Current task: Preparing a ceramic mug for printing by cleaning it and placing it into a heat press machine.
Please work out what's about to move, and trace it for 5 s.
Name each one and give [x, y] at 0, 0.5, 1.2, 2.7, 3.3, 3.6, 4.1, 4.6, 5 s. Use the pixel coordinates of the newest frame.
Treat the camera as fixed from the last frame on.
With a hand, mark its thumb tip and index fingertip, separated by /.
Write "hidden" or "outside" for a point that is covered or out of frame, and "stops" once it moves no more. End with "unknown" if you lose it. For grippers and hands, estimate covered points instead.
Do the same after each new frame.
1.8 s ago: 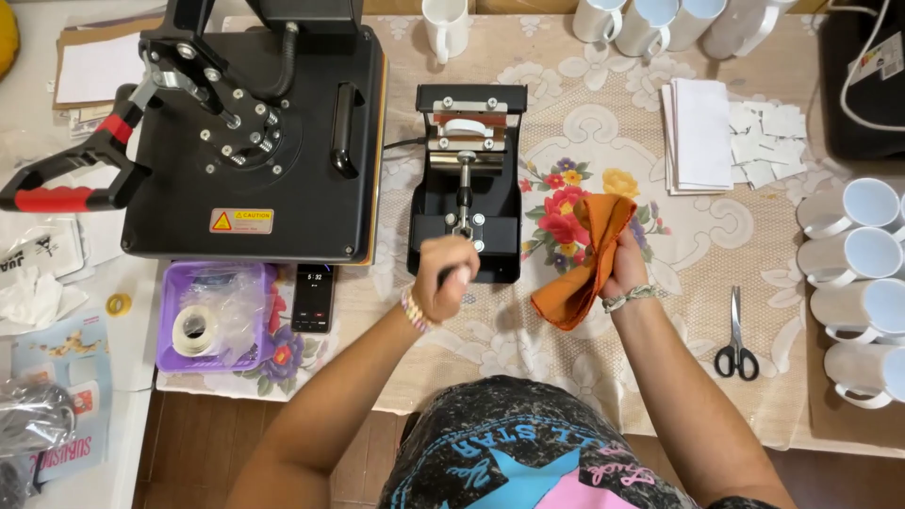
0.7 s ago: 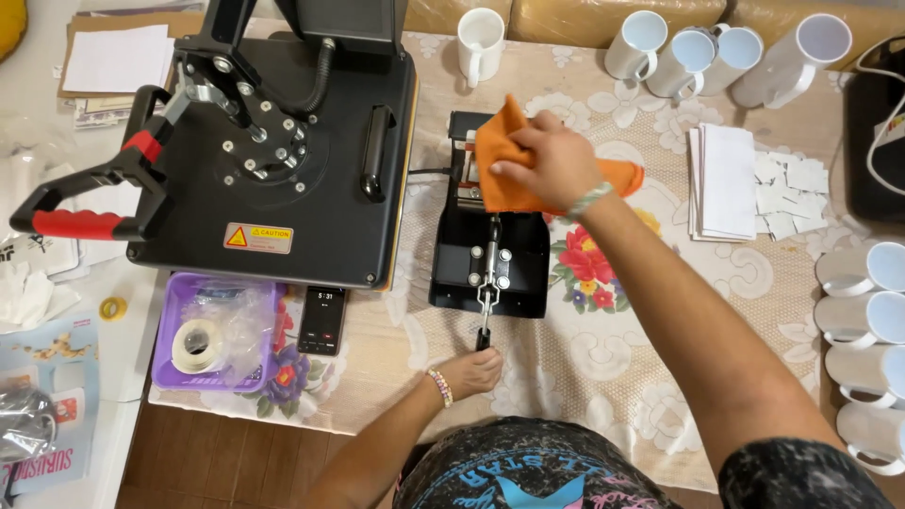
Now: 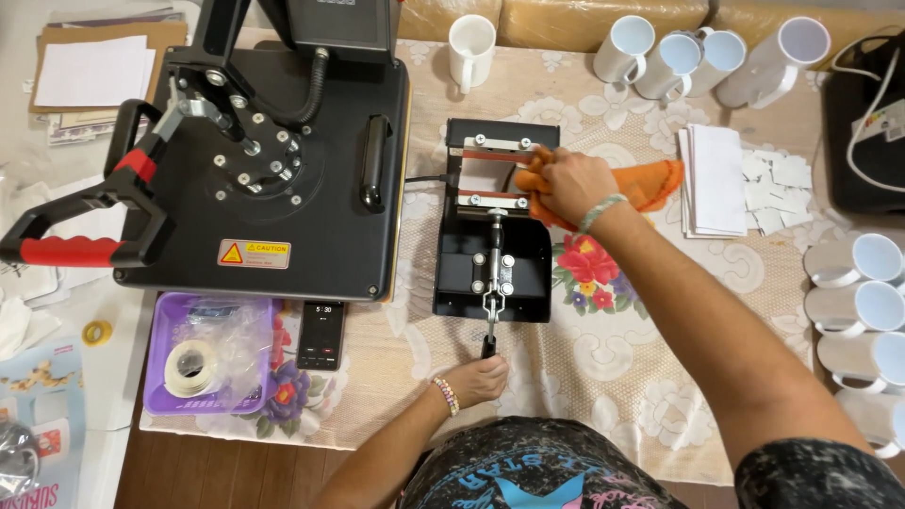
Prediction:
orange cloth: [622, 185] [666, 257] [685, 344] outside outside [839, 378] [814, 321] stops
white ceramic mug: [519, 197] [611, 250] [638, 311] outside stops
white mug wrapped in transfer paper: [624, 49] [624, 49] [624, 49] [624, 49] [624, 49] [624, 49] [624, 49] [631, 47] [640, 85]
brown teflon sheet: hidden [579, 268] [630, 233] stops
mug press lever with black grip: [489, 349] [487, 347] [489, 346] [509, 354] stops
left hand: [501, 369]/[504, 371] [499, 368]/[503, 370] [501, 372]/[503, 372] [486, 364]/[487, 355] [493, 366]/[492, 362] [560, 364]/[554, 369] [584, 293]/[582, 296] [597, 306]/[592, 298] [603, 319]/[598, 317]
right hand: [543, 197]/[551, 186] [642, 253]/[656, 245] [677, 330]/[683, 335] outside outside [837, 361]/[839, 360] [665, 144]/[665, 136] [630, 78]/[640, 76] [659, 122]/[657, 121]

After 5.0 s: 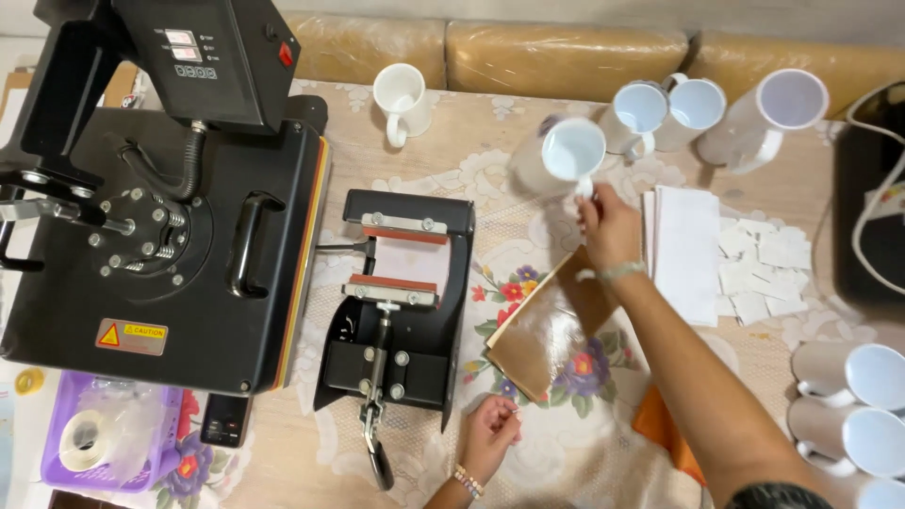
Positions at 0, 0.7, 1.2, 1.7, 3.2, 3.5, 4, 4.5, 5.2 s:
white mug wrapped in transfer paper: [560, 156] [687, 479] outside outside outside outside outside outside outside
left hand: [518, 415]/[515, 411] outside outside/[541, 491] outside outside outside outside outside outside
right hand: [586, 198]/[585, 195] [707, 504]/outside outside outside outside outside outside outside outside

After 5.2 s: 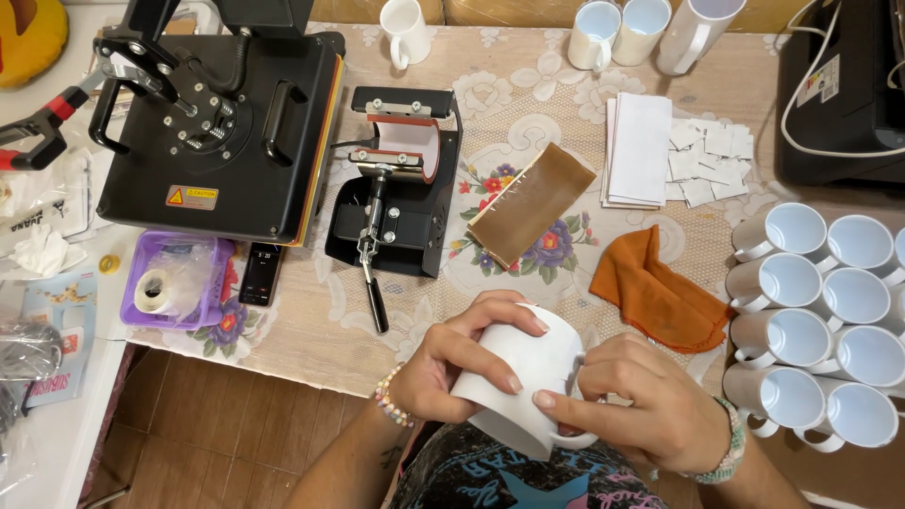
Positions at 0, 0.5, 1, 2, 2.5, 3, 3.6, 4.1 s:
white mug wrapped in transfer paper: [520, 378] [522, 387] [533, 384] [559, 353] [580, 395] [572, 384] [562, 360] [548, 347]
left hand: [478, 407]/[511, 392] [473, 395]/[503, 383] [481, 373]/[516, 360] [551, 404]/[578, 362] [521, 343]/[532, 345] [517, 330]/[526, 333] [537, 409]/[549, 388] [544, 416]/[554, 386]
right hand: [579, 413]/[543, 393] [581, 427]/[579, 407] [604, 419]/[600, 398] [599, 388]/[588, 380] [629, 460]/[612, 313] [592, 450]/[599, 310] [623, 458]/[610, 372] [619, 413]/[591, 385]

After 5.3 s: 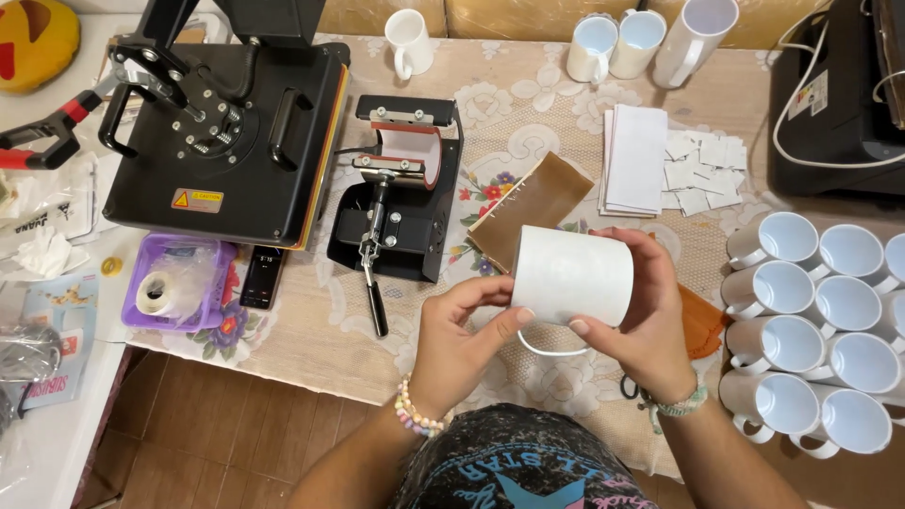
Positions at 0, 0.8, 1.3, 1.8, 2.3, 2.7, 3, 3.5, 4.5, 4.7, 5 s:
white mug wrapped in transfer paper: [571, 279] [576, 291] [581, 295] [561, 295] [561, 295] [576, 270] [563, 270] [567, 271] [546, 287] stops
brown teflon sheet: [534, 202] [534, 202] [534, 202] [534, 202] [534, 202] [534, 202] [534, 202] [534, 202] [534, 202] [521, 199] [514, 199]
left hand: [529, 316]/[520, 282] [539, 337]/[536, 315] [518, 334]/[541, 297] [509, 314]/[518, 276] [514, 313]/[520, 273] [514, 295]/[543, 250] [554, 311]/[535, 267] [556, 297]/[534, 278] [486, 266]/[482, 264] [497, 258]/[487, 266] [492, 268]/[487, 267]
right hand: [572, 321]/[616, 234] [563, 350]/[631, 255] [593, 351]/[625, 251] [616, 354]/[624, 254] [615, 337]/[617, 255] [631, 280]/[594, 238] [633, 280]/[582, 262] [618, 294]/[594, 248] [558, 293]/[561, 288] [562, 286]/[566, 279] [557, 286]/[561, 280]

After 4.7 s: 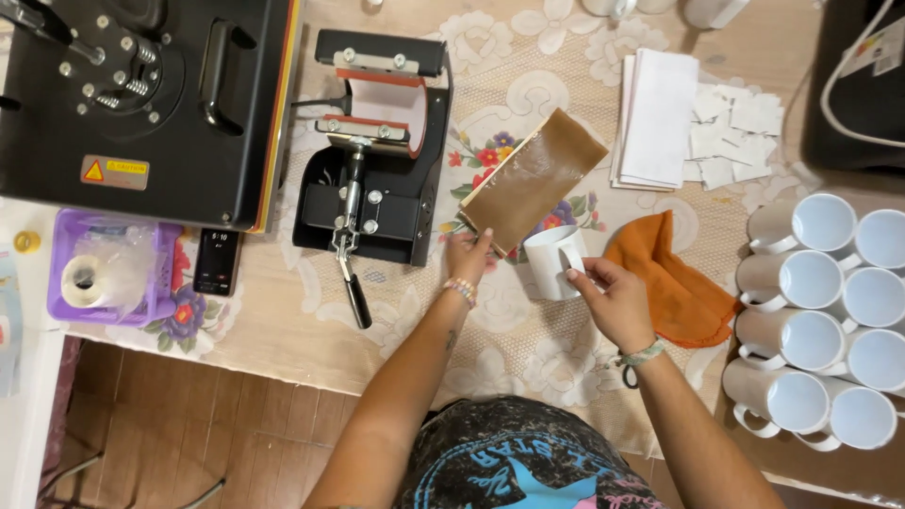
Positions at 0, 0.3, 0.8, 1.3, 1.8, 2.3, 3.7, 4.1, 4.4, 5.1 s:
white mug wrapped in transfer paper: [556, 263] [550, 265] [523, 263] [507, 262] [509, 258] [524, 261] [521, 360] [517, 358] [533, 349] [600, 366]
brown teflon sheet: [534, 181] [530, 187] [485, 251] [520, 234] [502, 258] [514, 275] [621, 487] outside outside outside
cream scorched paper sheet: hidden hidden [490, 202] [560, 386] stops
left hand: [491, 228]/[478, 234] [485, 240]/[480, 238] [462, 281]/[453, 289] [489, 277]/[482, 283] [496, 283]/[495, 259] [521, 293]/[468, 234] [546, 416]/[506, 296] [531, 425]/[509, 299] [527, 422]/[498, 276] [515, 367]/[519, 338]
right hand: [570, 273]/[574, 264] [563, 272]/[567, 263] [539, 265]/[539, 260] [509, 258]/[513, 257] [509, 264]/[523, 266] [537, 274]/[556, 274] [579, 392]/[588, 370] [568, 405]/[608, 353] [580, 400]/[586, 388] [619, 413]/[613, 406]

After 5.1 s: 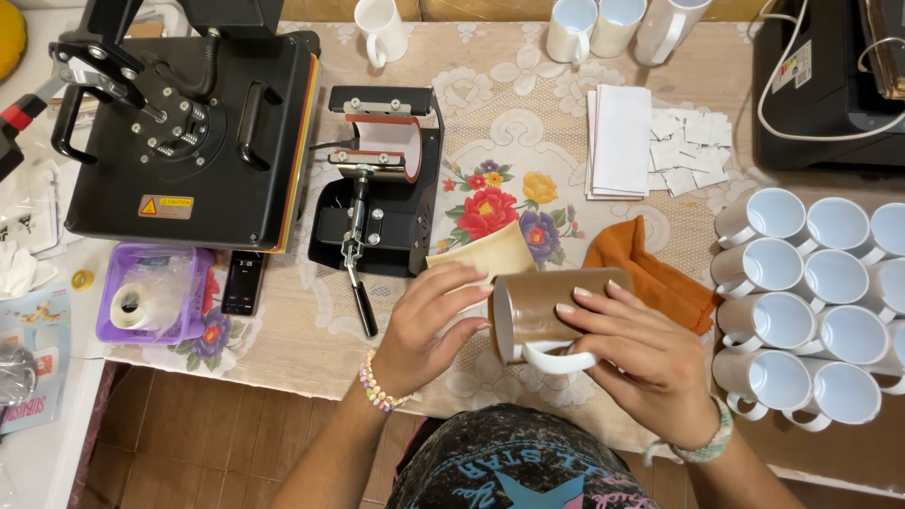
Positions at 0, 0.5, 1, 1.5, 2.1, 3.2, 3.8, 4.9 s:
white mug wrapped in transfer paper: [557, 315] [558, 334] [558, 310] [553, 303] [538, 292] [513, 269] [506, 269] [508, 420]
brown teflon sheet: [554, 308] [558, 326] [555, 299] [552, 294] [541, 302] [511, 269] [521, 265] [482, 507]
cream scorched paper sheet: [484, 256] [484, 256] [484, 256] [484, 256] [484, 256] [460, 280] [488, 265] outside
left hand: [492, 330]/[492, 300] [514, 334]/[530, 322] [526, 368]/[513, 317] [522, 339]/[512, 332] [532, 325]/[466, 258] [455, 300]/[431, 298] [500, 277]/[475, 254] [499, 428]/[502, 365]
right hand: [576, 353]/[570, 347] [580, 376]/[576, 368] [581, 340]/[582, 324] [571, 328]/[576, 316] [562, 289]/[573, 279] [528, 265]/[541, 258] [519, 267]/[530, 259] [591, 436]/[593, 430]

